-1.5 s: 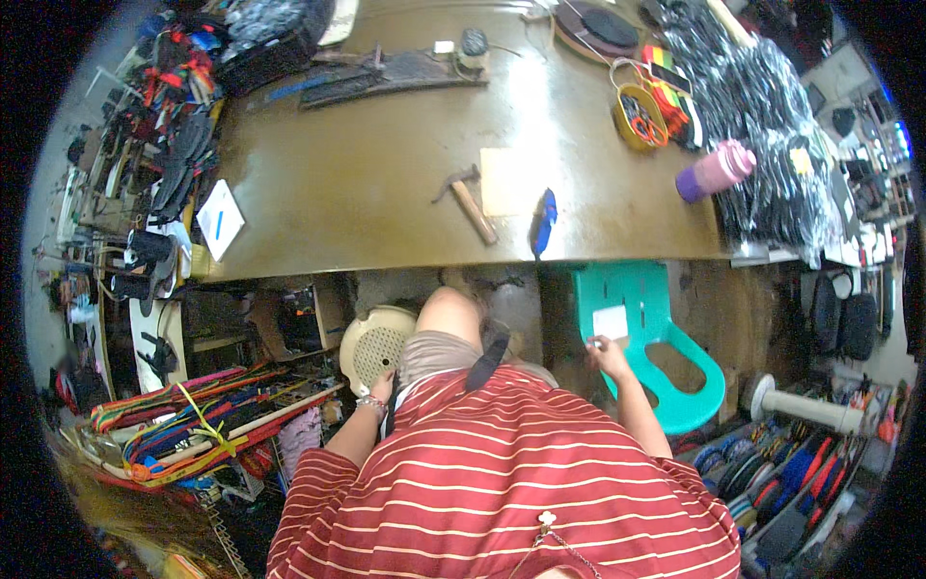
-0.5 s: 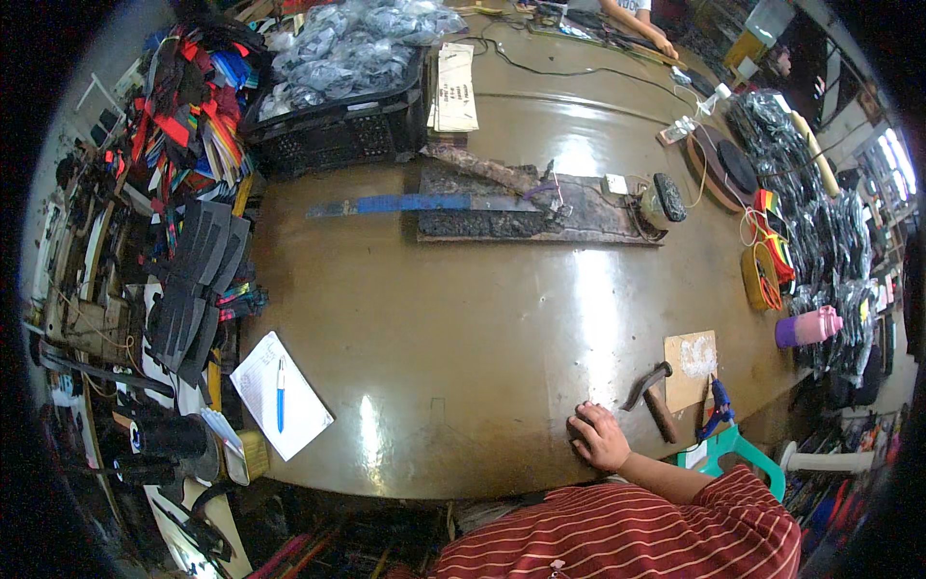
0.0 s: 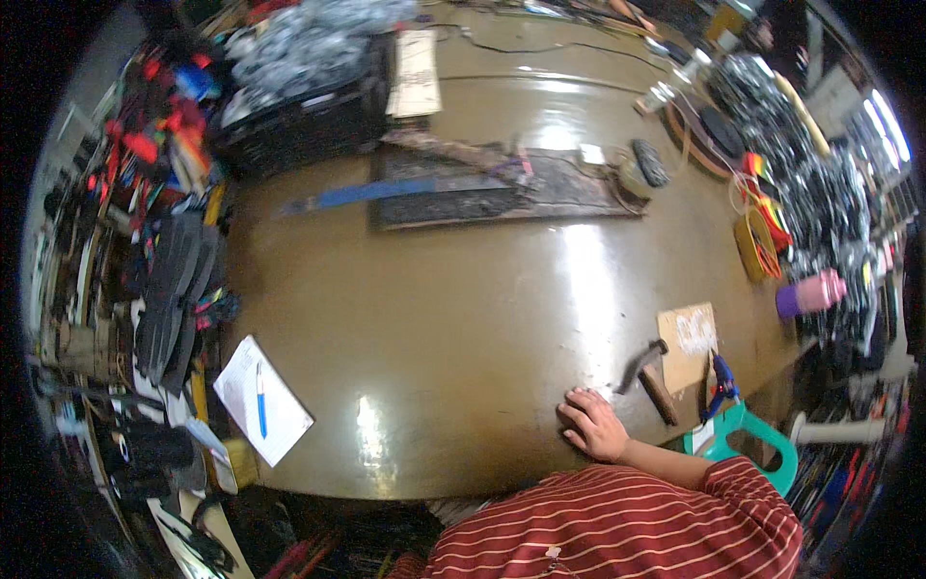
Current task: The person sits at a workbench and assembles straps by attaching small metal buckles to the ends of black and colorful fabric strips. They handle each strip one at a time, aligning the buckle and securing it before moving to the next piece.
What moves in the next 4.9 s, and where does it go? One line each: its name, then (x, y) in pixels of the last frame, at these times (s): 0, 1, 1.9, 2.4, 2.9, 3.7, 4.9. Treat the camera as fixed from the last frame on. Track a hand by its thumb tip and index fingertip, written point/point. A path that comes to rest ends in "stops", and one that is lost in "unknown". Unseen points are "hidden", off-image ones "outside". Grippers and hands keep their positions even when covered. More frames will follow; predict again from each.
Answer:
left hand: (416, 525)/(412, 525) (470, 499)/(468, 487) outside (754, 544)/(763, 563) (742, 542)/(749, 538) (669, 528)/(674, 530) (614, 492)/(621, 480)
right hand: (566, 433)/(562, 407) (721, 371)/(711, 357) (754, 421)/(755, 416) (744, 416)/(744, 408) (747, 416)/(743, 408) (739, 418)/(740, 406) (743, 422)/(741, 414)

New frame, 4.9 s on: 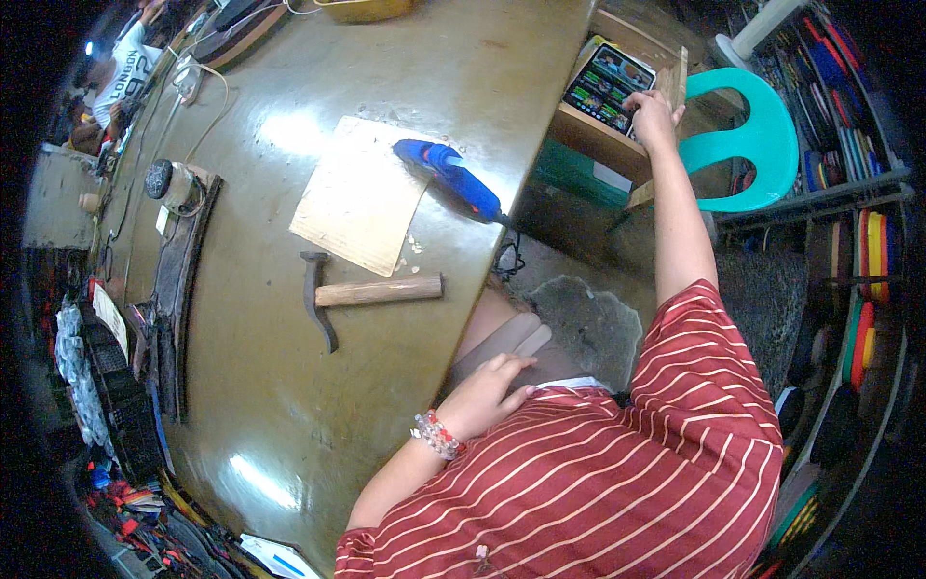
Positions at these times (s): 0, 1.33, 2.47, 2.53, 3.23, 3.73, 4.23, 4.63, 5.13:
left hand: (530, 391)/(532, 363) (530, 391)/(529, 361) (526, 390)/(525, 360) (526, 390)/(524, 360) (528, 389)/(525, 359) (530, 388)/(527, 357) (530, 387)/(525, 357) outside outside
right hand: (641, 111)/(628, 107) (638, 116)/(623, 103) (633, 120)/(615, 109) (633, 119)/(615, 109) (612, 94)/(585, 84) (642, 89)/(636, 74) (635, 104)/(631, 94) (632, 92)/(635, 87) (636, 96)/(626, 88)

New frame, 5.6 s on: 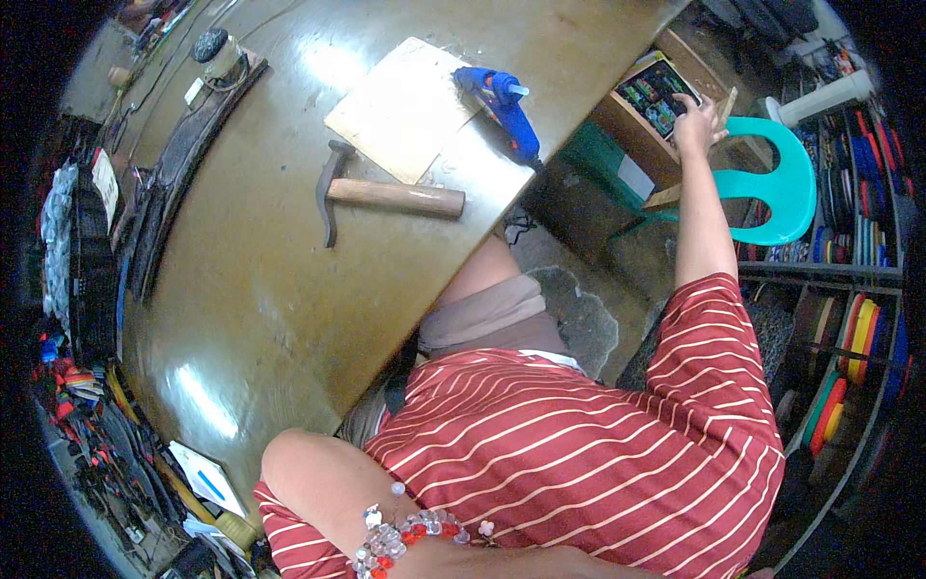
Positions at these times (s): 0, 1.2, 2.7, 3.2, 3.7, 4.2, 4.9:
left hand: outside outside/(666, 569) (471, 53)/(620, 97) outside/(621, 44) (566, 274)/(578, 264) (552, 361)/(559, 337) (542, 357)/(545, 327)
right hand: (685, 119)/(673, 98) (690, 123)/(684, 119) (676, 121)/(667, 109) (676, 123)/(663, 107) (674, 123)/(666, 111) (675, 123)/(668, 108) (681, 125)/(673, 115)

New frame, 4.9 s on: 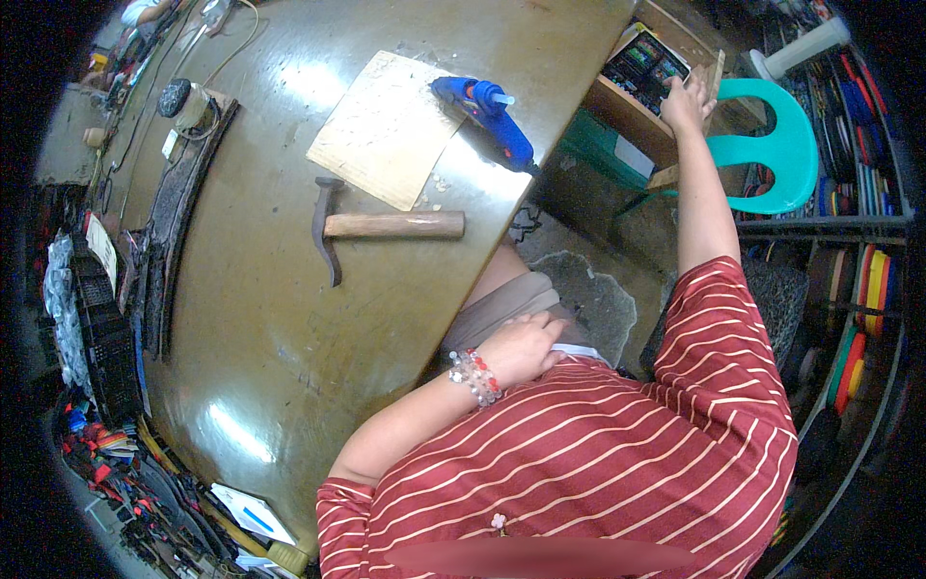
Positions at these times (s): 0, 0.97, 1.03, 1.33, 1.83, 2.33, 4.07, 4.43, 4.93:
left hand: (562, 355)/(562, 324) (554, 349)/(551, 320) (553, 347)/(551, 320) (552, 351)/(551, 320) (548, 347)/(547, 316) (546, 344)/(549, 312) (445, 278)/(453, 267) stops
right hand: (671, 96)/(662, 86) (683, 90)/(662, 69) (681, 89)/(661, 70) (681, 86)/(662, 66) (680, 92)/(667, 80) (674, 90)/(666, 83) (672, 89)/(664, 83) (677, 92)/(663, 80) (677, 89)/(664, 75)

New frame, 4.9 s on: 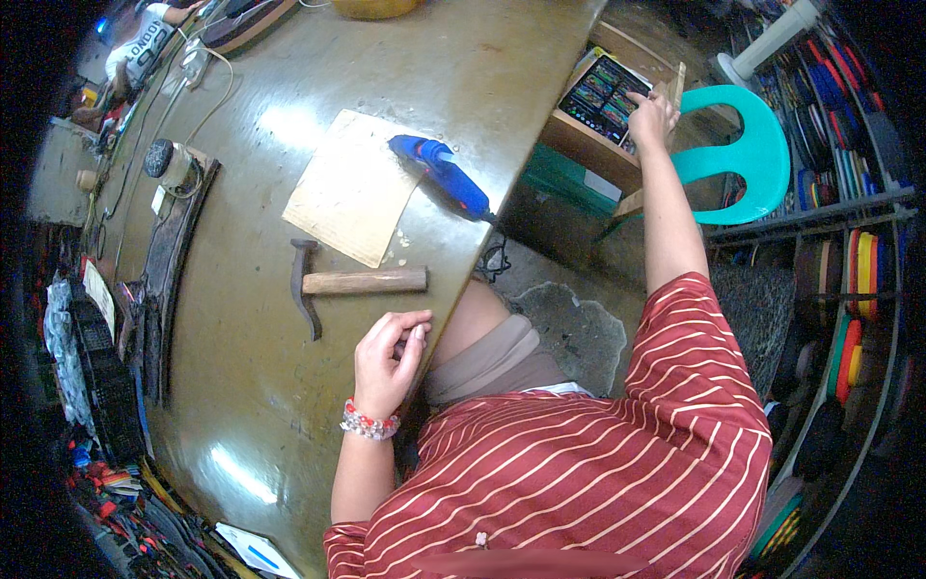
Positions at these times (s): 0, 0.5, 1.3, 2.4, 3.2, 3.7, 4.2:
right hand: (641, 108)/(627, 96) (640, 110)/(627, 93) (631, 113)/(619, 104) (625, 111)/(621, 104) (636, 109)/(623, 101) (630, 115)/(618, 105) (622, 113)/(600, 90)

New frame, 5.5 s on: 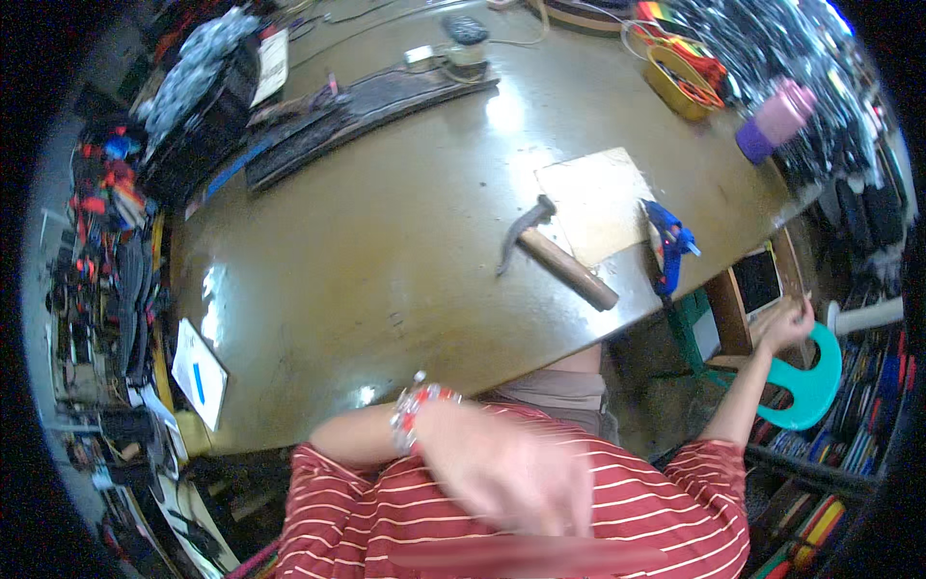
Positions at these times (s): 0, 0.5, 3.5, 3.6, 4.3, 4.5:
wooden-handled hammer: (557, 261) (541, 242) (700, 162) (700, 162) (700, 162) hidden
wooden drawer: (758, 294) (742, 273) hidden hidden hidden hidden
stack of black fabric strap pieces: (135, 292) (135, 292) (393, 298) (400, 297) (610, 28) (589, 55)
left hand: (538, 520)/(566, 527) (350, 508)/(380, 515) (329, 350)/(339, 326) (364, 361)/(378, 339) (364, 293)/(366, 264) (272, 280)/(248, 251)
right hand: (799, 304)/(804, 293) (547, 267)/(563, 242) (461, 259)/(434, 269) (460, 274)/(455, 272) (683, 54)/(674, 60) (653, 45)/(664, 38)

